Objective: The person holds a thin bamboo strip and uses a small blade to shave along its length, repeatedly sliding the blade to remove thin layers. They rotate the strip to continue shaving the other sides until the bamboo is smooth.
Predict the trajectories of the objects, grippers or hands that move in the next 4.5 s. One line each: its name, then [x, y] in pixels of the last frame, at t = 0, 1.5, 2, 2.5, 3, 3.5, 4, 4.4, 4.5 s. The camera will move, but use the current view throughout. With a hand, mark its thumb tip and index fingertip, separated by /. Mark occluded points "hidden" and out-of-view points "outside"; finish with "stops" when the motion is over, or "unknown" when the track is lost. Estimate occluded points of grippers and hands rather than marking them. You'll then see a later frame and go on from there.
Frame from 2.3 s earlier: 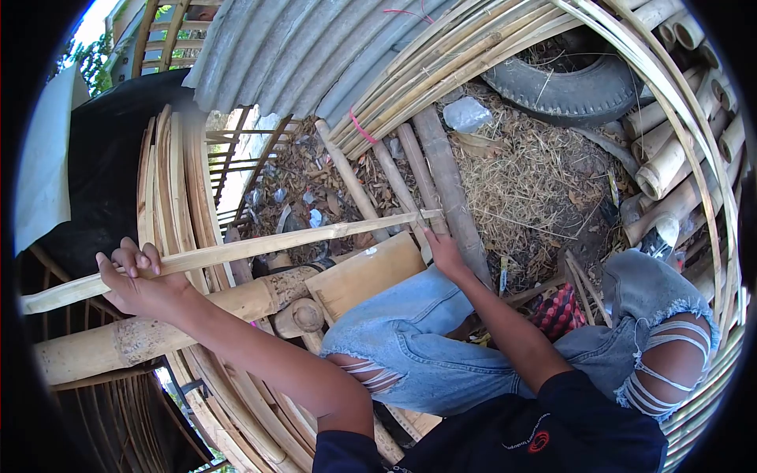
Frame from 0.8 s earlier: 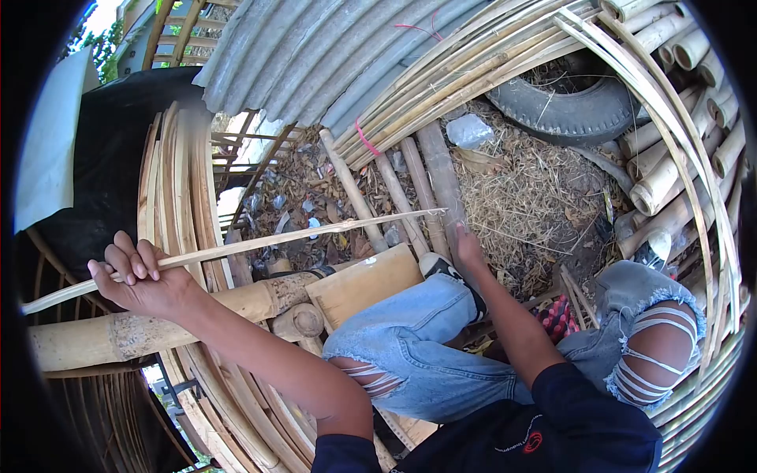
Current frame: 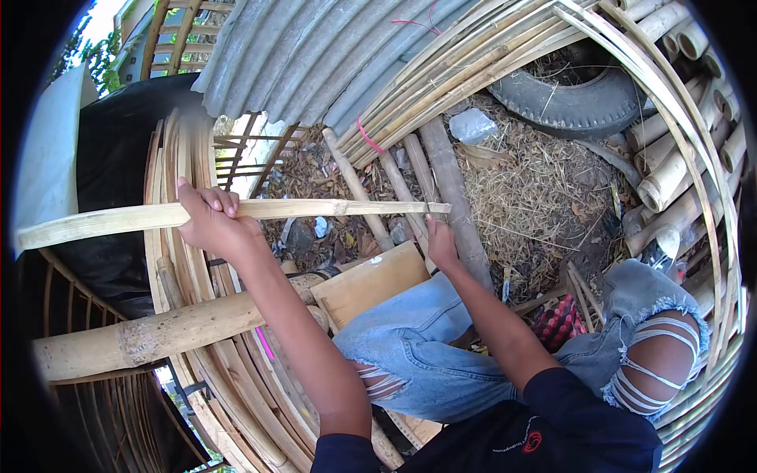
long thin bamboo strip: [254, 209] [249, 219] [259, 216] [273, 210] [283, 208] [282, 212] [291, 207] stops
small knife with pink handle: [427, 210] [443, 212] [425, 213] [445, 209] [447, 205] [450, 204] [427, 195] [475, 210] [457, 211]
left hand: [181, 180]/[201, 202] [188, 198]/[201, 216] [190, 199]/[202, 217] [193, 190]/[206, 208] [193, 189]/[204, 194] [191, 197]/[205, 209] [193, 190]/[204, 198] stops
right hand: [434, 214]/[430, 231] [445, 215]/[450, 229] [432, 221]/[434, 229] [449, 214]/[453, 230] [449, 207]/[454, 219] [451, 212]/[456, 227] [434, 195]/[437, 205] [474, 213]/[476, 227] [460, 213]/[460, 226]

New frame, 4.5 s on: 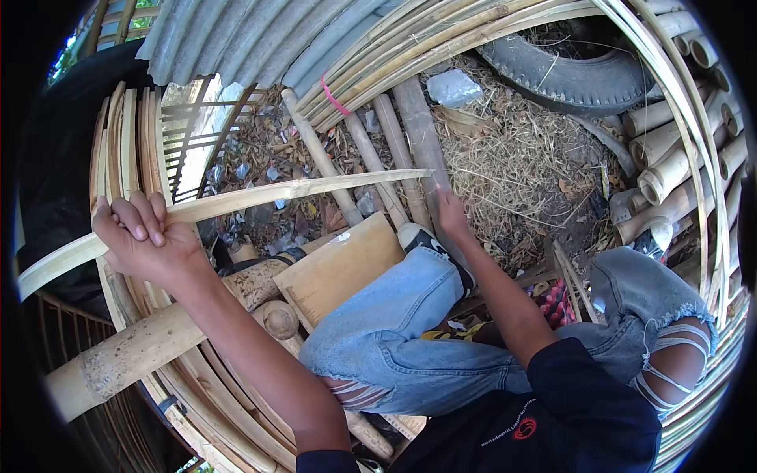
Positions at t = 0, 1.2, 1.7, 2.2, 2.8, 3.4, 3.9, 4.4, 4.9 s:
long thin bamboo strip: [231, 201] [235, 203] [239, 194] [231, 196] [225, 198] [234, 209] [246, 190] stops
small knife with pink handle: [435, 182] [434, 186] [404, 190] [395, 192] [324, 187] [424, 185] [394, 178] [387, 188] [412, 179]
left hand: [103, 198]/[116, 208] [116, 207]/[127, 229] [97, 199]/[113, 218] [93, 195]/[108, 222] [95, 198]/[115, 228] [90, 212]/[103, 244] [85, 190]/[102, 221] [81, 182]/[102, 214] [84, 187]/[101, 219]
right hand: [440, 185]/[439, 199] [438, 189]/[439, 206] [408, 195]/[409, 214] [399, 194]/[400, 212] [340, 205]/[347, 226] [425, 197]/[420, 218] [396, 190]/[389, 214] [391, 197]/[392, 223] [413, 189]/[409, 216]

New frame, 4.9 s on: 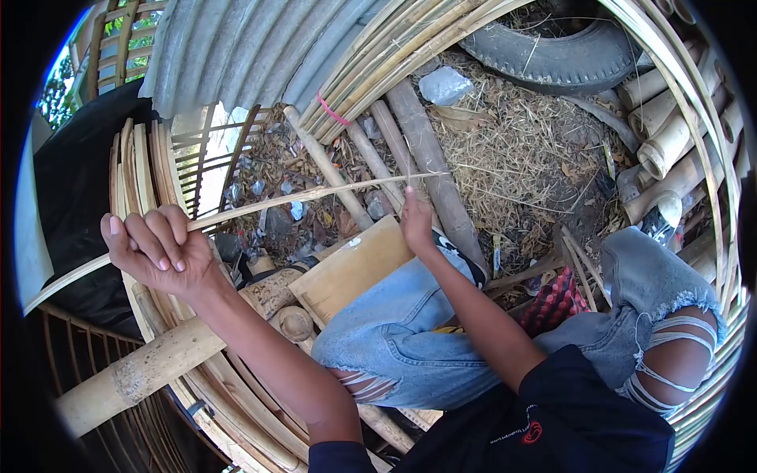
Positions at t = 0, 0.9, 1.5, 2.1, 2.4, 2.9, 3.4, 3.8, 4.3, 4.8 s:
long thin bamboo strip: [241, 210] [221, 218] [236, 213] [228, 218] [237, 214] [237, 211] [240, 208] [233, 214] [237, 216] [242, 213]
small knife with pink handle: [408, 181] [453, 185] [387, 191] [402, 182] [303, 202] [378, 191] [415, 170] [314, 212] [299, 190] [315, 182]
left hand: [112, 223]/[129, 245] [114, 225]/[130, 243] [117, 223]/[132, 239] [120, 228]/[138, 248] [118, 226]/[132, 244] [112, 220]/[128, 230] [112, 216]/[129, 228] [113, 226]/[128, 241] [111, 227]/[127, 258] [112, 224]/[124, 239]
right hand: [410, 190]/[409, 217] [455, 184]/[456, 204] [393, 198]/[400, 223] [403, 188]/[409, 215] [323, 220]/[345, 246] [380, 198]/[385, 229] [418, 177]/[420, 204] [330, 230]/[353, 260] [318, 212]/[341, 243] [329, 201]/[350, 236]

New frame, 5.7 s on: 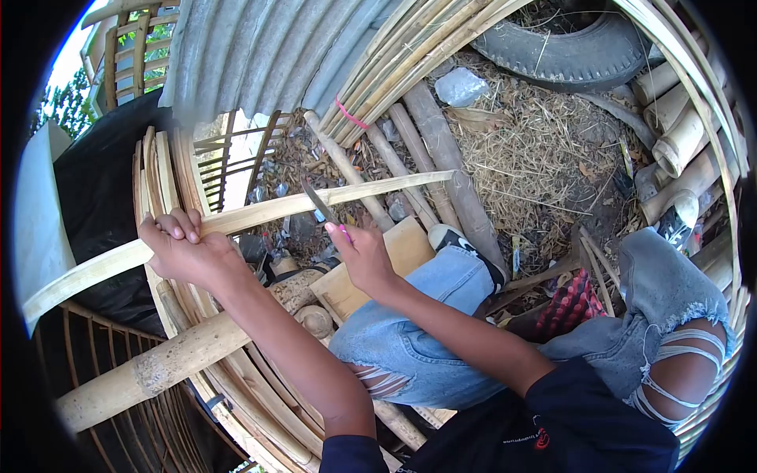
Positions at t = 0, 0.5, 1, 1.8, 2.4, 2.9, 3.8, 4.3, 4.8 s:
long thin bamboo strip: [248, 216] [244, 213] [245, 214] [245, 213] [247, 207] [255, 210] [236, 222] [229, 214] [233, 211]
small knife with pink handle: [323, 209] [309, 212] [366, 176] [399, 174] [345, 201] [333, 183] [354, 185] [301, 188] [298, 183]
left hand: [148, 213]/[163, 221] [150, 208]/[165, 227] [146, 207]/[165, 225] [141, 204]/[155, 210] [134, 208]/[150, 227] [137, 211]/[152, 227] [145, 215]/[165, 229] [133, 196]/[154, 210] [132, 192]/[151, 222]
right hand: [329, 229]/[344, 248] [317, 235]/[330, 250] [370, 193]/[375, 220] [401, 188]/[408, 213] [357, 220]/[379, 255] [349, 207]/[369, 241] [366, 197]/[374, 222] [329, 202]/[357, 237] [319, 216]/[345, 248]

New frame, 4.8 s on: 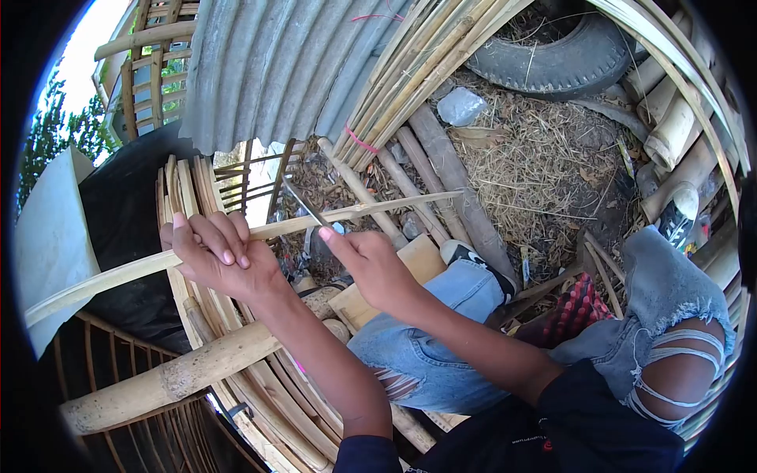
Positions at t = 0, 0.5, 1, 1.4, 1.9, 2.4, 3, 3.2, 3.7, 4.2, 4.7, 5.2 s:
small knife with pink handle: [310, 209] [363, 206] [371, 201] [364, 199] [337, 200] [394, 194] [450, 197] [370, 207] [374, 204] [378, 209] [398, 195] [423, 193]
left hand: [177, 218]/[193, 241] [176, 224]/[193, 250] [171, 217]/[203, 240] [178, 223]/[202, 241] [179, 220]/[200, 237] [177, 221]/[195, 236] [175, 216]/[196, 240] [176, 213]/[193, 222] [176, 221]/[189, 235] [175, 215]/[192, 232] [178, 223]/[195, 227] [178, 224]/[197, 234]
right hand: [328, 236]/[352, 263] [371, 229]/[382, 259] [377, 219]/[386, 245] [369, 218]/[382, 249] [347, 220]/[367, 252] [399, 208]/[405, 235] [452, 202]/[459, 227] [383, 220]/[399, 248] [387, 212]/[403, 243] [384, 220]/[397, 248] [402, 202]/[409, 231] [428, 197]/[435, 218]

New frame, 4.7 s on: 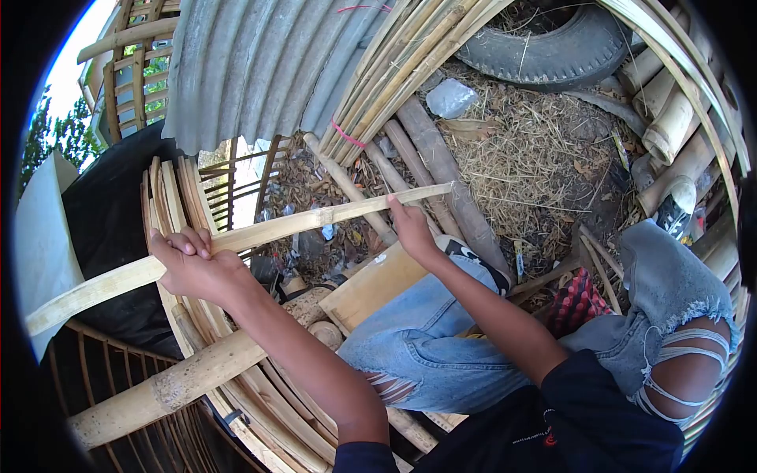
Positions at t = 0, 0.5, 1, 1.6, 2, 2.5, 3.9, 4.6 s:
small knife with pink handle: [388, 192] [413, 188] [418, 187] [414, 189] [389, 215] [415, 208] [453, 200] [449, 196]
left hand: [156, 232]/[173, 236] [156, 234]/[175, 243] [152, 226]/[172, 240] [157, 231]/[174, 247] [157, 235]/[174, 251] [149, 224]/[166, 233] [150, 225]/[168, 246] [151, 225]/[171, 243]
right hand: [392, 198]/[400, 229] [419, 192]/[427, 214] [425, 193]/[432, 219] [425, 190]/[431, 213] [386, 227]/[400, 239] [416, 220]/[420, 228] [452, 219]/[457, 220] [456, 211]/[458, 212]

